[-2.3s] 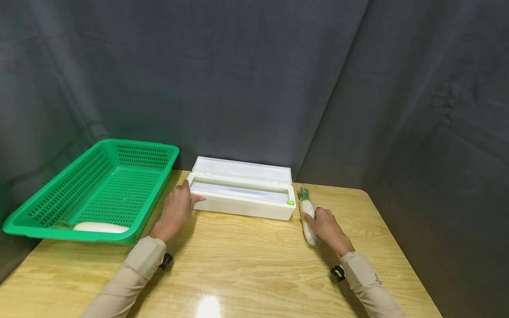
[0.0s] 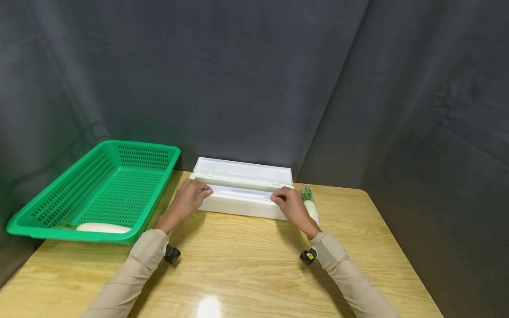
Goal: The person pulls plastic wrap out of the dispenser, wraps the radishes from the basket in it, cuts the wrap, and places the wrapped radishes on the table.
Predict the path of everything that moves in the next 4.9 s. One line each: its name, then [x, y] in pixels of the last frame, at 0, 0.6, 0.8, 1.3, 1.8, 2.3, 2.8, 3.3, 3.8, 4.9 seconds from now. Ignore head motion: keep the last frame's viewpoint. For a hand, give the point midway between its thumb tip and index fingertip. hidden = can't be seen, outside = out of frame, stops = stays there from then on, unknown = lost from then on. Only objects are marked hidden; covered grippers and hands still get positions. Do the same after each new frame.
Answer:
left hand: [212, 193] [212, 190] [213, 190] [215, 190] [215, 188] [214, 187] [213, 188] [209, 186] [205, 179] [202, 180]
right hand: [274, 200] [276, 199] [276, 198] [276, 195] [277, 192] [278, 190] [277, 189] [277, 189] [275, 194] [280, 196]

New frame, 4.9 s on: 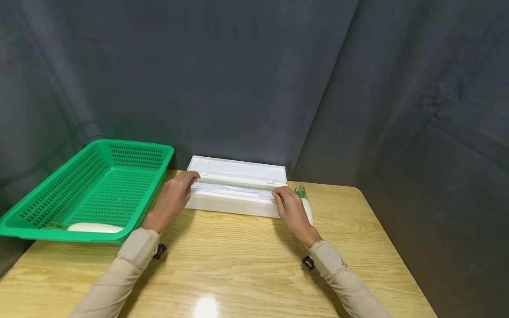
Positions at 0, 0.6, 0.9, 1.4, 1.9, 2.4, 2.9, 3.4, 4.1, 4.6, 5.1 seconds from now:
left hand: [197, 179] [193, 181] [192, 181] [191, 179] [189, 179] [187, 180] [185, 177] [184, 175] [180, 173] [178, 172] [175, 168]
right hand: [275, 195] [278, 197] [279, 197] [279, 197] [278, 197] [278, 199] [281, 196] [282, 193] [284, 193] stops

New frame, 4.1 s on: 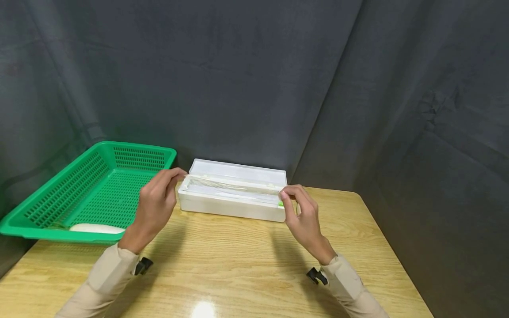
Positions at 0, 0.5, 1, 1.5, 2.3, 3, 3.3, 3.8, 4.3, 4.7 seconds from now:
clear plastic wrap sheet: [234, 185] [233, 186] [232, 185] [232, 184] [233, 184] [232, 184] [232, 186] [233, 201] [226, 245] [225, 246]
left hand: [181, 175] [180, 174] [176, 171] [174, 169] [169, 169] [164, 168] [162, 169] [175, 188] [171, 282] [172, 290]
right hand: [284, 197] [286, 195] [286, 195] [291, 193] [296, 192] [300, 192] [301, 193] [294, 225] [272, 292] [264, 301]

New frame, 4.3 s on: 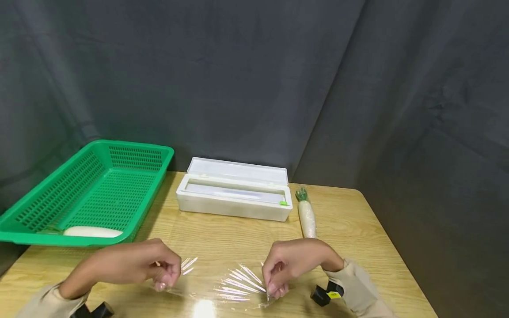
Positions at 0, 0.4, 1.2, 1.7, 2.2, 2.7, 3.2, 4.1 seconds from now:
clear plastic wrap sheet: [227, 247] [226, 248] [227, 253] [225, 259] stops
left hand: [169, 288] [171, 295] [180, 309] [197, 261] [197, 229] [192, 211] [193, 202] [182, 187]
right hand: [275, 296] [267, 304] [268, 306] [265, 300] [261, 285] [262, 253] [273, 218] [287, 202]

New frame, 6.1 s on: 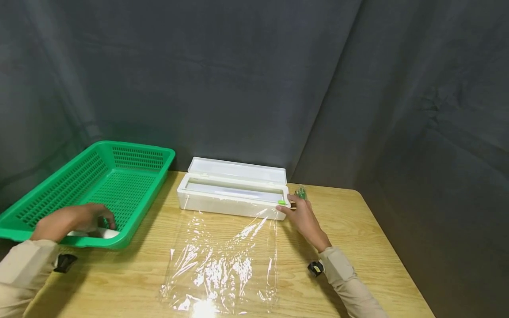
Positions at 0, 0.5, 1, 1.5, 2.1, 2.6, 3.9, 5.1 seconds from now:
white radish with green top: [100, 218] [106, 209] [112, 200] [126, 198] [145, 202] [169, 207] [226, 234] [230, 251]

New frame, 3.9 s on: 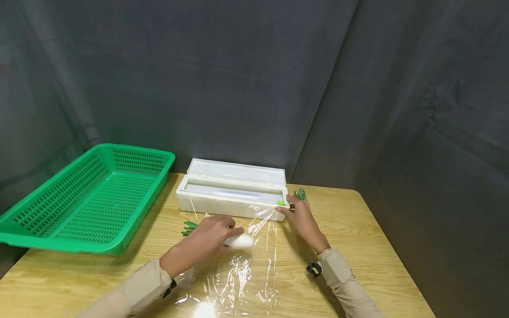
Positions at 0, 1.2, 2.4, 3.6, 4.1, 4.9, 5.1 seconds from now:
white radish with green top: [225, 238] [229, 256] [228, 255] stops
left hand: [239, 246] [245, 264] [219, 271] [192, 296] [182, 296] [182, 281] [183, 270]

